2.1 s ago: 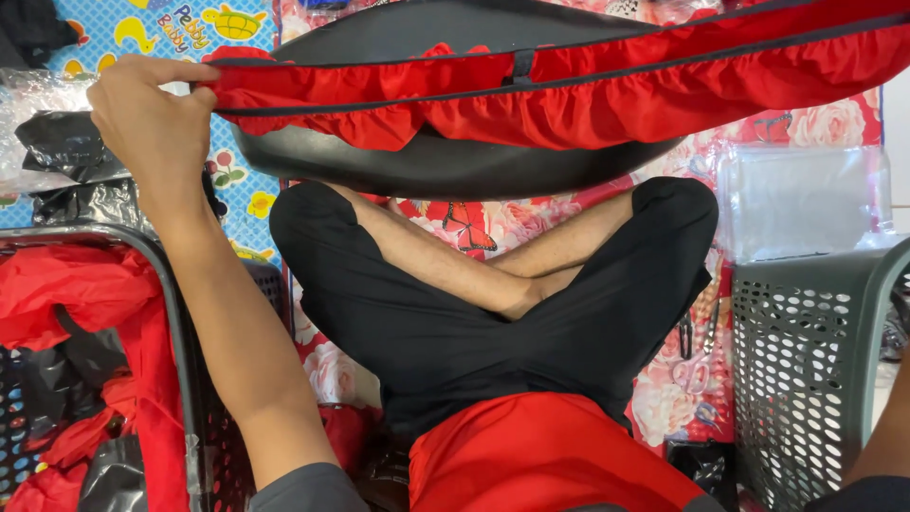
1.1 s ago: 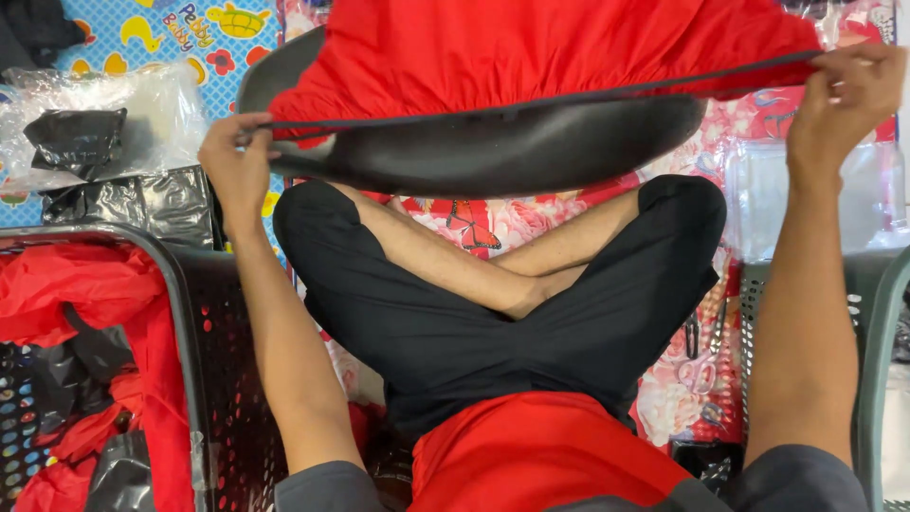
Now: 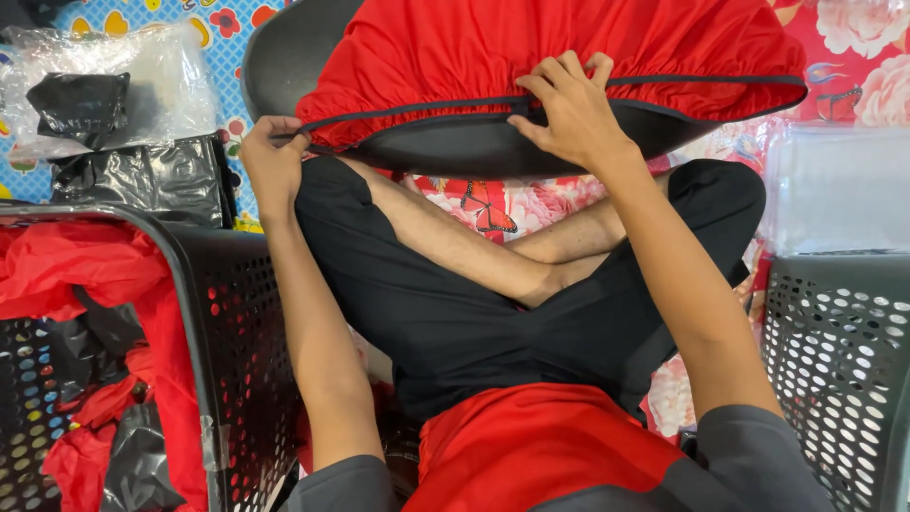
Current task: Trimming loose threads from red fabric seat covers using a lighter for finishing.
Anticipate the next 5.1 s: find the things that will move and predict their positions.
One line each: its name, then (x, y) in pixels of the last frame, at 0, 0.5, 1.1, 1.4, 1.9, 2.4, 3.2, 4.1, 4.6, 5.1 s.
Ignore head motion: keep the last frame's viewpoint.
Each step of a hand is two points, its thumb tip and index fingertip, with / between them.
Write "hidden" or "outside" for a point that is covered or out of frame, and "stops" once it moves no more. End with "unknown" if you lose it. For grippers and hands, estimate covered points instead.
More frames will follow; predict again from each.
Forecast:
red fabric seat cover with black trim: (547, 46) (537, 51) (542, 61) (546, 63) (548, 63) (554, 65) (635, 50) (649, 56) (640, 46) (638, 51)
left hand: (304, 139)/(298, 127) (301, 138)/(296, 126) (306, 143)/(297, 131) (300, 161)/(292, 144) (293, 157)/(289, 144) (297, 146)/(293, 139) (648, 58)/(666, 47) (520, 124)/(520, 82) (491, 120)/(491, 104) (492, 120)/(494, 106)
right hand: (519, 115)/(521, 81) (525, 97)/(524, 95) (529, 127)/(518, 116) (530, 130)/(523, 116) (529, 130)/(524, 114) (531, 131)/(525, 114) (528, 154)/(536, 131) (637, 113)/(653, 79) (671, 76)/(687, 76) (669, 90)/(675, 86)

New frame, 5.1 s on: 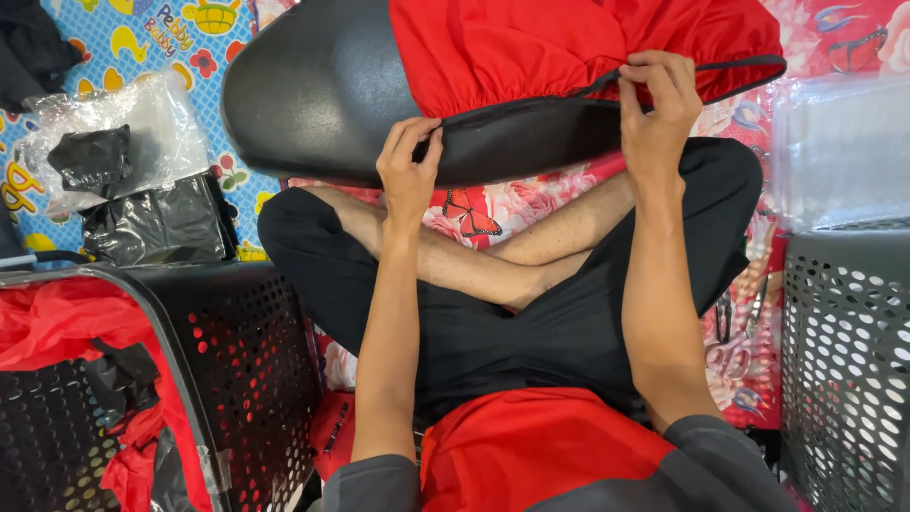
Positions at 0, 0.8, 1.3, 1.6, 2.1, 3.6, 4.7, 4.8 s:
left hand: (439, 135)/(437, 122) (446, 136)/(441, 118) (431, 141)/(418, 121) (428, 137)/(426, 130) (489, 88)/(489, 50) outside (503, 104)/(490, 39) (560, 98)/(563, 39)
right hand: (620, 78)/(623, 74) (611, 92)/(604, 82) (585, 91)/(575, 90) (584, 101)/(574, 89) (574, 107)/(573, 94) (566, 99)/(564, 69) (732, 96)/(776, 73) (739, 102)/(814, 79)

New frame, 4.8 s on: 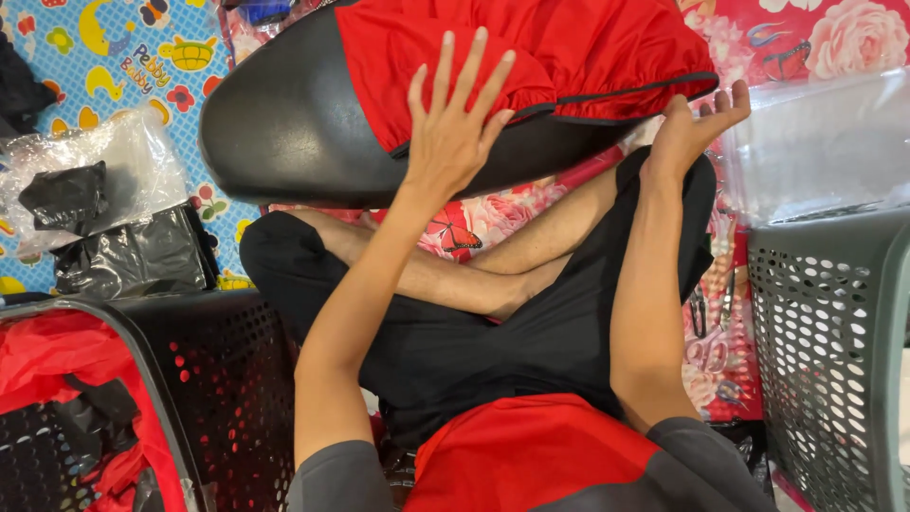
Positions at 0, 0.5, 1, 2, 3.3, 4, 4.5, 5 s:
red fabric seat cover with black trim: (526, 60) (530, 59) (514, 61) (514, 66) (505, 71) (515, 65) (501, 63) (446, 59)
left hand: (509, 107)/(506, 53) (536, 125)/(536, 79) (538, 123)/(532, 76) (533, 118)/(530, 71) (534, 126)/(540, 82) (538, 129)/(538, 84) (528, 122)/(531, 81) (507, 144)/(504, 118)
right hand: (678, 103)/(740, 78) (719, 84)/(747, 57) (700, 95)/(676, 81) (580, 121)/(582, 124) (693, 95)/(695, 88) (710, 91)/(721, 88) (637, 39)/(664, 39) (413, 157)/(412, 123)

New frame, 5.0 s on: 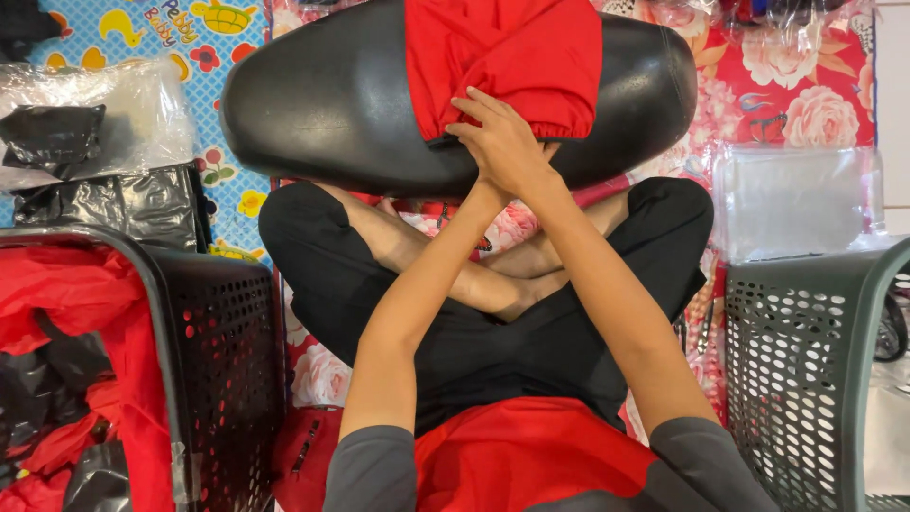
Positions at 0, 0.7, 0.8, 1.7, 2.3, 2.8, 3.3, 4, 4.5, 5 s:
red fabric seat cover with black trim: (505, 64) (496, 69) (494, 68) (493, 77) (495, 79) (480, 84) (450, 103) (480, 102) stops
left hand: (543, 154)/(543, 130) (445, 143)/(440, 127) (443, 139)/(440, 124) (424, 143)/(425, 132) (426, 151)/(430, 138) (457, 180)/(453, 166) (519, 180)/(507, 164) (399, 61)/(380, 35) unknown
right hand: (456, 150)/(459, 118) (458, 131)/(452, 124) (474, 131)/(467, 121) (552, 129)/(554, 116) (552, 132)/(574, 133) (525, 118)/(519, 136) (522, 88)/(513, 84) (546, 66)/(554, 36) (549, 70)/(554, 44) (551, 68)/(563, 58)

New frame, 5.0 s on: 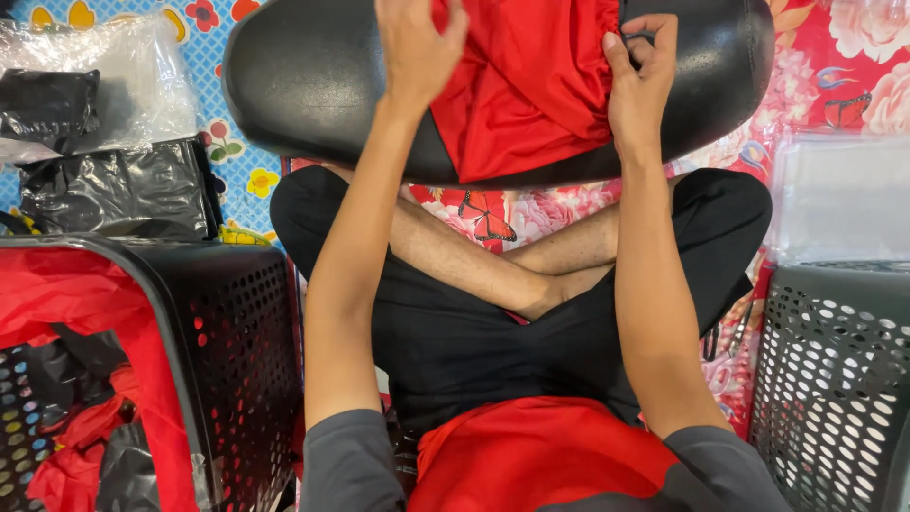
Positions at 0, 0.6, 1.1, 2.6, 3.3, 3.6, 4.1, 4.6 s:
red fabric seat cover with black trim: (523, 82) (518, 78) (518, 82) (556, 66) (555, 67) (565, 66) (564, 66) (555, 59)
right hand: (611, 43)/(628, 32) (613, 83)/(607, 39) (612, 153)/(574, 93) (640, 65)/(640, 64) (645, 78)/(636, 88) (653, 60)/(649, 60) (657, 46)/(655, 70) (650, 18)/(651, 20)

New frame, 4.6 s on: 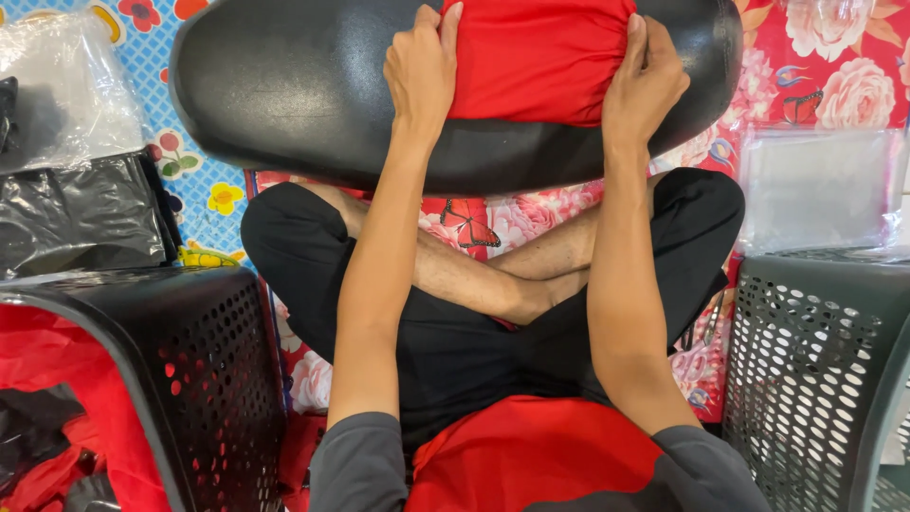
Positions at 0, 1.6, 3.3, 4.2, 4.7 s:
left hand: (455, 9)/(438, 39) (503, 32)/(482, 8) (497, 24)/(493, 7) (539, 50)/outside (575, 48)/outside
right hand: (637, 18)/(636, 18) (624, 26)/(645, 26) (588, 47)/(582, 3) (596, 50)/(603, 0) (595, 55)/outside

